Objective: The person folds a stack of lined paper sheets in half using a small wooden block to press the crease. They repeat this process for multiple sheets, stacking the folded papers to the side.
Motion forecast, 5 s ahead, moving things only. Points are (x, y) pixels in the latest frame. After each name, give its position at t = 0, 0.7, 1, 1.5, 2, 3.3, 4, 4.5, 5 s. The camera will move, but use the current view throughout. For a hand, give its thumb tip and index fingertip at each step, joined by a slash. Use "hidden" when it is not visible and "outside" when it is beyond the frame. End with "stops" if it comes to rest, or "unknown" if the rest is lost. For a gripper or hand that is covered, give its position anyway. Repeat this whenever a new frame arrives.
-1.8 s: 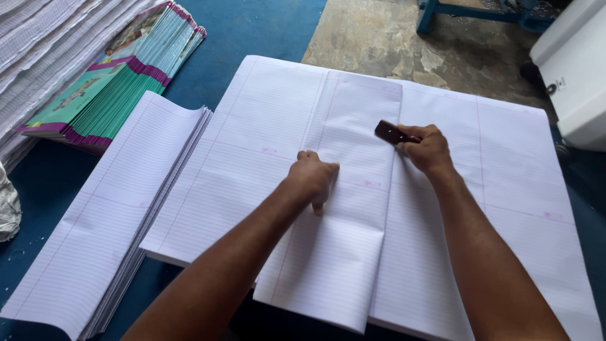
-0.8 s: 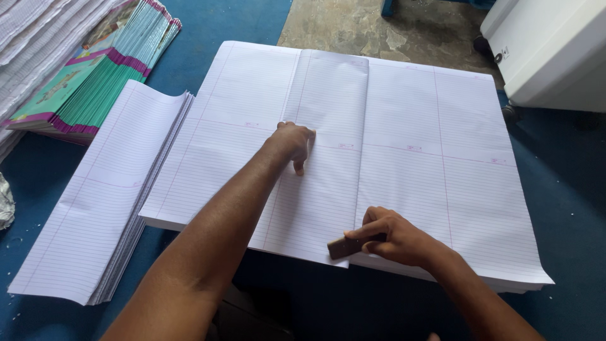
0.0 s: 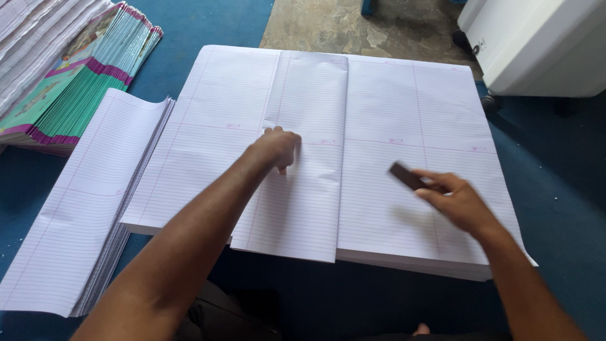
narrow folded bundle of lined paper: (299, 152) (295, 153) (289, 149) (317, 150) (353, 135) (202, 142) (77, 184) (96, 202) (104, 200)
left hand: (284, 167)/(297, 149) (340, 176)/(323, 144) (329, 163)/(322, 147) (345, 127)/(342, 126) (333, 110)/(333, 106) (174, 132)/(162, 115) (38, 183)/(35, 169) (54, 205)/(51, 192) (71, 208)/(55, 212)
right hand: (417, 193)/(414, 174) (526, 239)/(517, 228) (517, 233)/(519, 236) (483, 183)/(487, 175) (414, 168)/(386, 178) (214, 178)/(232, 158) (76, 233)/(104, 208) (81, 250)/(117, 221) (80, 260)/(138, 235)

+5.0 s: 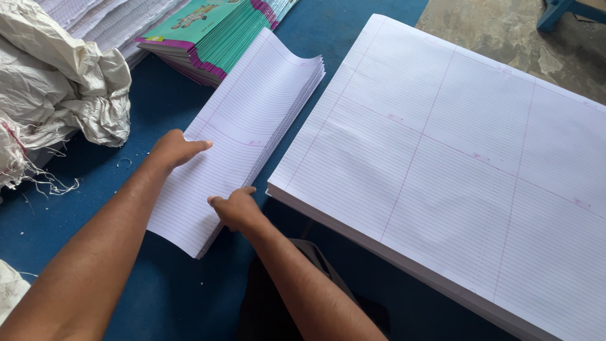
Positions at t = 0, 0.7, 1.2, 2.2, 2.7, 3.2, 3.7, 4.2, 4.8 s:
narrow folded bundle of lined paper: (233, 147) (231, 147) (235, 132) (239, 136) stops
left hand: (207, 144)/(187, 141) (203, 151)/(178, 142) (217, 111)/(200, 89) (457, 218)/(452, 207) (539, 264)/(537, 249) outside outside outside outside
right hand: (209, 200)/(254, 193) (203, 169)/(216, 179) (216, 148)/(230, 155) (475, 249)/(482, 241) outside outside outside outside outside

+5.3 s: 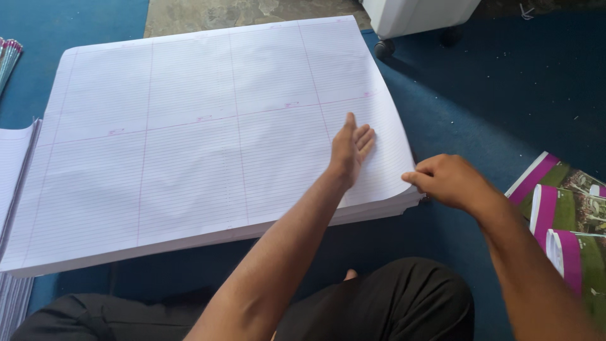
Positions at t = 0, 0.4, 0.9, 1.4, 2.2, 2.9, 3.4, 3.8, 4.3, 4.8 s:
left hand: (350, 117)/(354, 125) (319, 103)/(333, 111) (302, 90)/(322, 101) (326, 83)/(328, 92) (353, 94)/(330, 85) (360, 96)/(347, 89) (351, 102)/(332, 81) (358, 98)/(347, 92) stops
right hand: (405, 177)/(420, 192) (389, 198)/(411, 207) (391, 203)/(416, 204) (394, 206)/(419, 206) (396, 207)/(416, 212) (395, 207)/(414, 212) (393, 207)/(415, 212) (391, 206)/(409, 210) stops

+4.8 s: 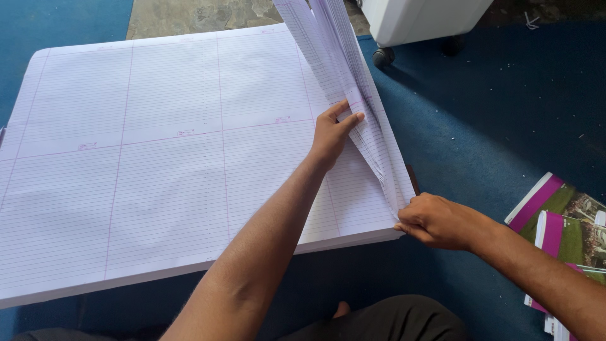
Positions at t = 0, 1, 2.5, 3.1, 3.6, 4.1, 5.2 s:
wide bundle of lined paper sheets: (204, 137) (204, 138) (203, 140) (199, 140) (181, 149) (180, 152) (142, 154)
left hand: (361, 114)/(355, 102) (363, 111)/(359, 108) (354, 103)/(330, 88) (353, 98)/(353, 101) (330, 111)/(326, 115) (232, 131)/(230, 134) (71, 173)/(60, 176)
right hand: (396, 231)/(416, 235) (395, 231)/(418, 238) (388, 132)/(386, 135) (394, 136)/(401, 147) (320, 128)/(339, 131) (267, 142)/(283, 141) (202, 162)/(230, 122)

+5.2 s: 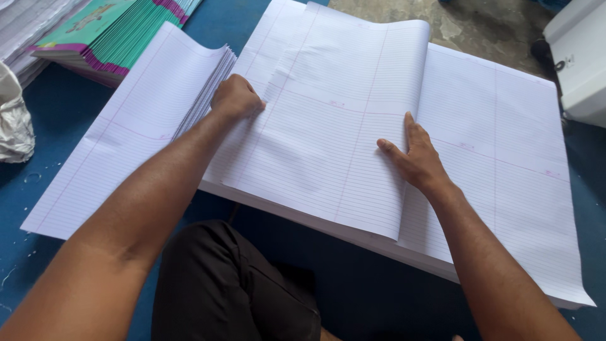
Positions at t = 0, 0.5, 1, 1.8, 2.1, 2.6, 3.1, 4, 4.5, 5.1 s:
wide bundle of lined paper sheets: (327, 114) (300, 102) (295, 99) (298, 100) (297, 100) (295, 103) (300, 107) (295, 97) stops
left hand: (265, 105)/(255, 104) (227, 89)/(220, 89) (223, 89)/(217, 89) (222, 88)/(218, 88) (217, 89)/(215, 88) (309, 120)/(312, 107) (338, 138)/(346, 113) (332, 139)/(347, 107) stops
right hand: (378, 142)/(410, 118) (357, 126)/(384, 105) (352, 123)/(377, 102) (372, 117)/(392, 101) (362, 127)/(390, 101) (359, 128)/(389, 102) (361, 127)/(388, 110) (581, 232)/(576, 230) (542, 273)/(547, 272) (586, 237)/(597, 227)

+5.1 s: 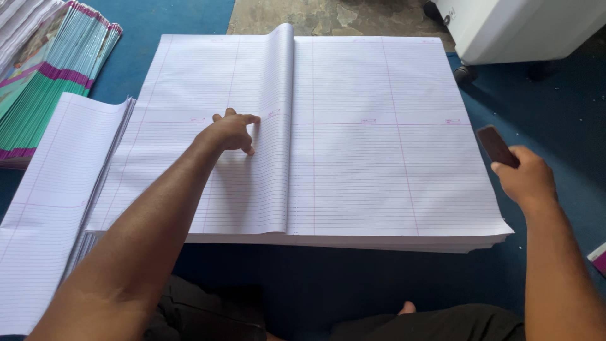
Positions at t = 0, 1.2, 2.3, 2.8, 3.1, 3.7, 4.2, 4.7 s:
small dark wooden block: (498, 148) (286, 156) (300, 56) (310, 39) (305, 48) (300, 99) (297, 166) (308, 206)
wide bundle of lined paper sheets: (204, 128) (209, 128) (210, 131) (211, 127) (212, 125) (212, 127) stops
left hand: (251, 154)/(259, 120) (253, 156)/(262, 124) (243, 147)/(259, 126) (243, 147)/(256, 133) (243, 147)/(256, 134) (254, 158)/(260, 128) stops
right hand: (495, 168)/(504, 156) (302, 167)/(285, 149) (311, 69)/(303, 46) (316, 54)/(319, 33) (313, 64)/(310, 42) (315, 109)/(298, 92) (308, 172)/(290, 162) (321, 210)/(300, 202)

